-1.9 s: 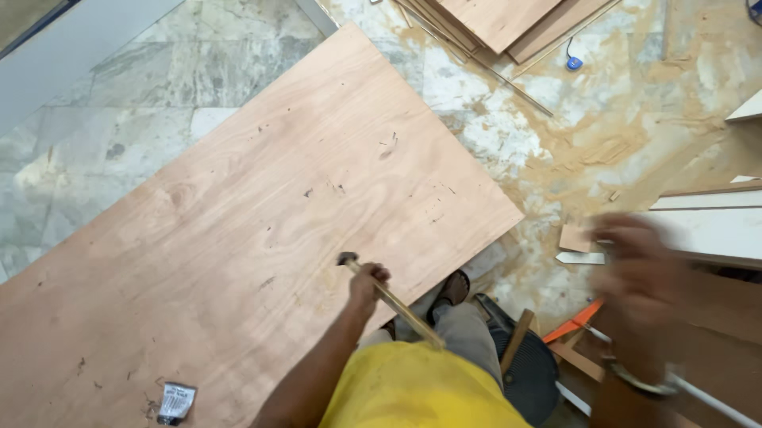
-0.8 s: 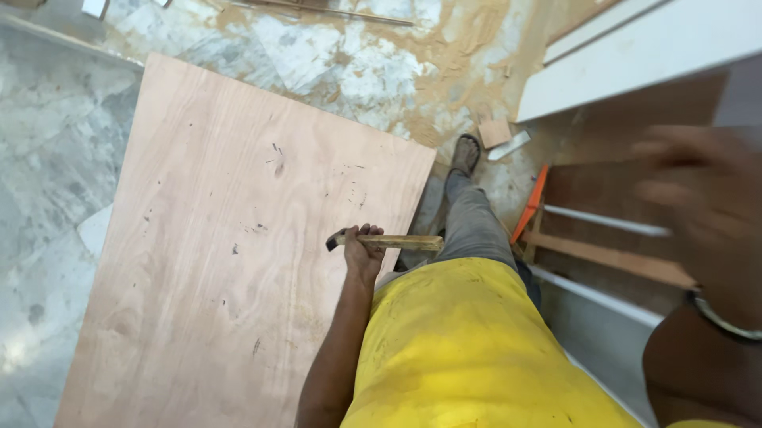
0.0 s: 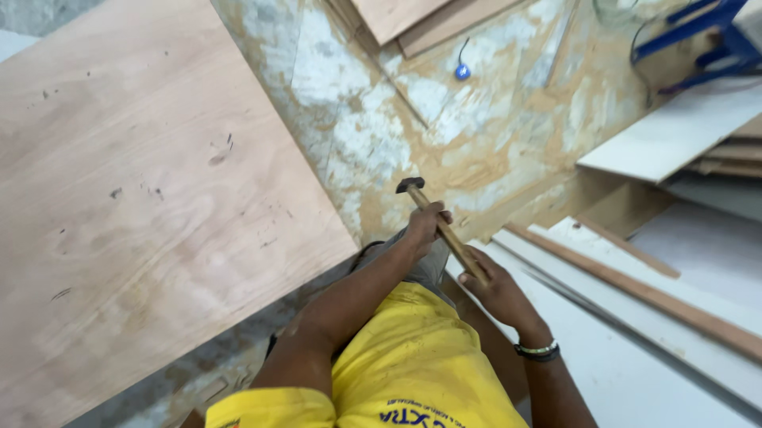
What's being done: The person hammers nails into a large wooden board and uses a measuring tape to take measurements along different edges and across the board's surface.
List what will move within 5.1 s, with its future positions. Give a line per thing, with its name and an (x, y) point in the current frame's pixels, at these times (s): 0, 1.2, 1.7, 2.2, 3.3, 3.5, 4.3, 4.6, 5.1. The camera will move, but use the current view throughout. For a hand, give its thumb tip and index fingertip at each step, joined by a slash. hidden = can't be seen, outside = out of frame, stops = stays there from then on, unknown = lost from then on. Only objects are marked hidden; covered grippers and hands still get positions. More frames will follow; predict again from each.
wooden-handled hammer: (443, 228) (401, 64) (481, 125) (460, 44) (308, 60) (313, 50) (246, 36) (219, 26) outside
blue and white tape measure: (462, 73) (462, 73) (472, 74) (473, 33) outside outside outside outside outside
left hand: (439, 199)/(442, 206) (413, 70)/(411, 75) (483, 119)/(483, 123) (469, 31)/(465, 40) (287, 26)/(279, 40) (277, 18)/(284, 35) (226, 13)/(236, 28) (211, 7)/(227, 19) outside
right hand: (460, 275)/(462, 248) (498, 62)/(494, 49) (469, 76)/(471, 63) (481, 28)/(474, 26) outside outside outside outside outside

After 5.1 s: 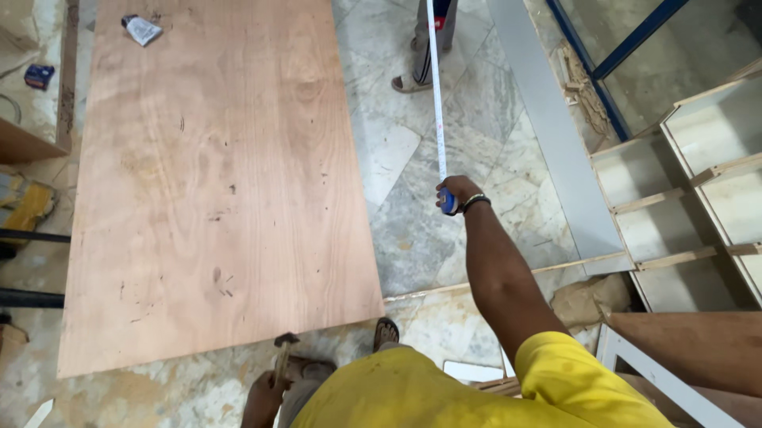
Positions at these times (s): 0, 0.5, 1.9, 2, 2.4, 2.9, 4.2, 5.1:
wooden-handled hammer: (279, 371) (291, 347) (204, 322) (192, 323) (194, 302) (218, 247) (241, 356) (174, 379)
blue and white tape measure: (446, 201) (451, 199) (218, 321) (205, 320) (208, 302) (177, 225) (106, 330) outside
left hand: (287, 370)/(287, 376) (302, 345)/(298, 348) (225, 289)/(231, 300) (213, 289)/(221, 299) (210, 271)/(213, 277) (165, 204)/(169, 206) (85, 308)/(95, 309) (17, 404)/(32, 403)
right hand: (440, 182)/(435, 187) (443, 182)/(439, 187) (240, 296)/(231, 307) (236, 288)/(229, 299) (198, 266)/(189, 272) (228, 218)/(223, 220) (218, 335)/(222, 342) (165, 391)/(182, 394)

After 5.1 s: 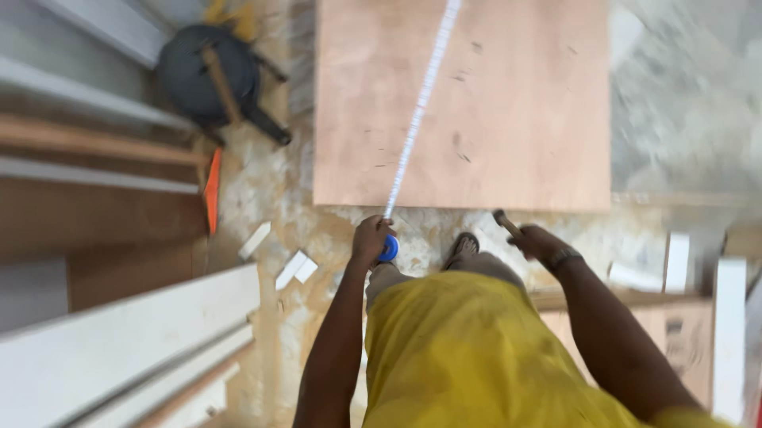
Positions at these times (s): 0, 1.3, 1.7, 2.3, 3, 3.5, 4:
wooden-handled hammer: (514, 232) (743, 295) outside outside outside outside outside
blue and white tape measure: (387, 248) (695, 281) outside outside outside outside outside
left hand: (388, 222)/(391, 224) (699, 263)/(697, 272) outside outside outside outside outside
right hand: (510, 239)/(518, 246) (756, 294)/(747, 275) outside outside outside outside outside

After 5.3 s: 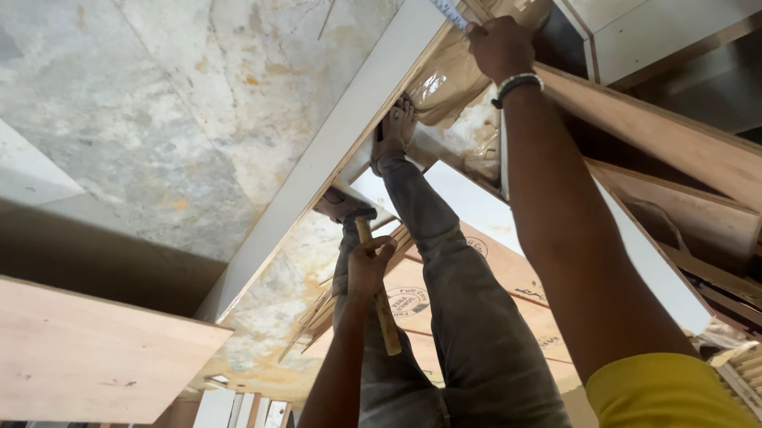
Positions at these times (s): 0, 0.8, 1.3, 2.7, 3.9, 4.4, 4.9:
wooden-handled hammer: (375, 279) (379, 265) (380, 263) (377, 257) (317, 325) (285, 387) (246, 396)
blue and white tape measure: (491, 53) (491, 51) (498, 63) (502, 68) (310, 246) (237, 336) (262, 355)
left hand: (394, 242)/(390, 239) (397, 231)/(391, 227) (399, 229)/(394, 228) (394, 223)/(388, 220) (317, 291)/(321, 286) (271, 363)/(276, 354) (231, 374)/(238, 364)
right hand: (470, 24)/(475, 43) (473, 26)/(488, 32) (475, 35)/(484, 41) (479, 34)/(483, 46) (287, 226)/(297, 232) (211, 323)/(220, 327) (238, 338)/(247, 343)

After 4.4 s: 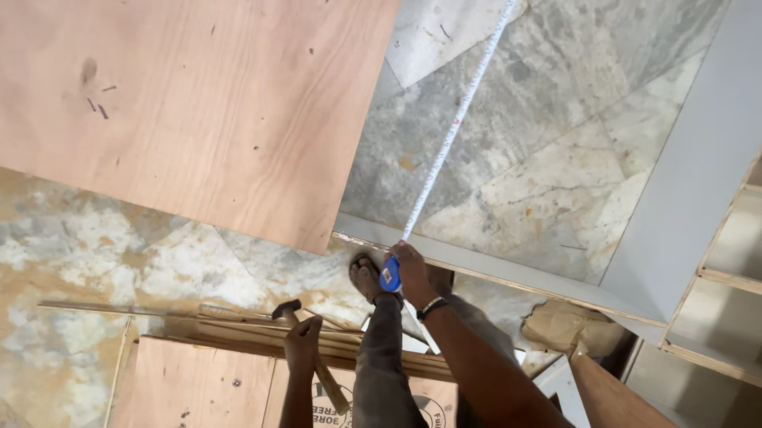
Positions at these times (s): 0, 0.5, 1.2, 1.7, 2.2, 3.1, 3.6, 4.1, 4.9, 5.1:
wooden-handled hammer: (312, 357) (298, 321) (230, 197) (251, 190) (260, 202) stops
blue and white tape measure: (391, 275) (360, 309) (306, 292) (307, 289) (310, 289) (315, 293) (314, 292) (312, 293) (328, 271) (327, 272)
left hand: (321, 319)/(319, 318) (302, 282)/(302, 281) (256, 194)/(257, 190) (280, 205)/(274, 188) (327, 239)/(317, 238) (330, 251)/(320, 256) stops
right hand: (401, 246)/(392, 254) (365, 272)/(356, 283) (314, 272)/(305, 281) (313, 266)/(304, 277) (315, 266)/(307, 276) (315, 275)/(309, 280) (315, 278)/(307, 280) (308, 278)/(300, 284) unknown

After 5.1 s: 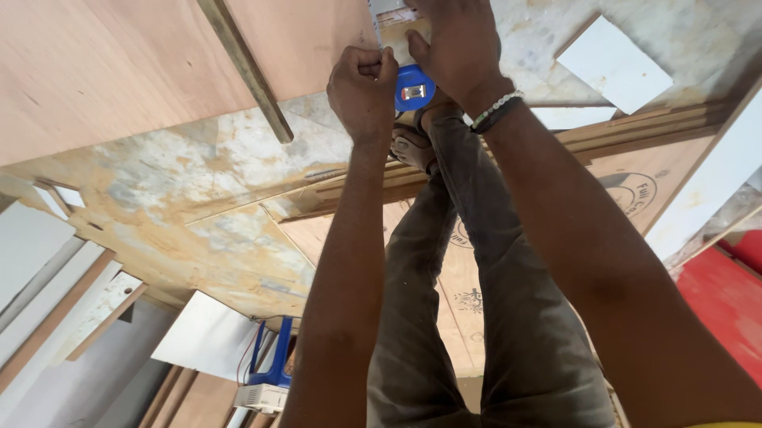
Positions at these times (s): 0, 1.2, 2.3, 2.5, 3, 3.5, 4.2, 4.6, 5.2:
blue and white tape measure: (412, 89) (416, 78) (412, 79) (413, 79) (413, 80) (415, 85) (63, 238) outside hidden
left hand: (388, 50)/(379, 63) (388, 46)/(382, 62) (387, 49)/(379, 62) (388, 47)/(380, 62) (387, 48)/(379, 63) (388, 54)/(380, 69) outside/(8, 80) unknown
right hand: (411, 33)/(413, 2) (427, 20)/(422, 26) (424, 13)/(418, 20) (425, 13)/(418, 21) (428, 11)/(422, 20) outside (571, 311)/(558, 287) outside unknown

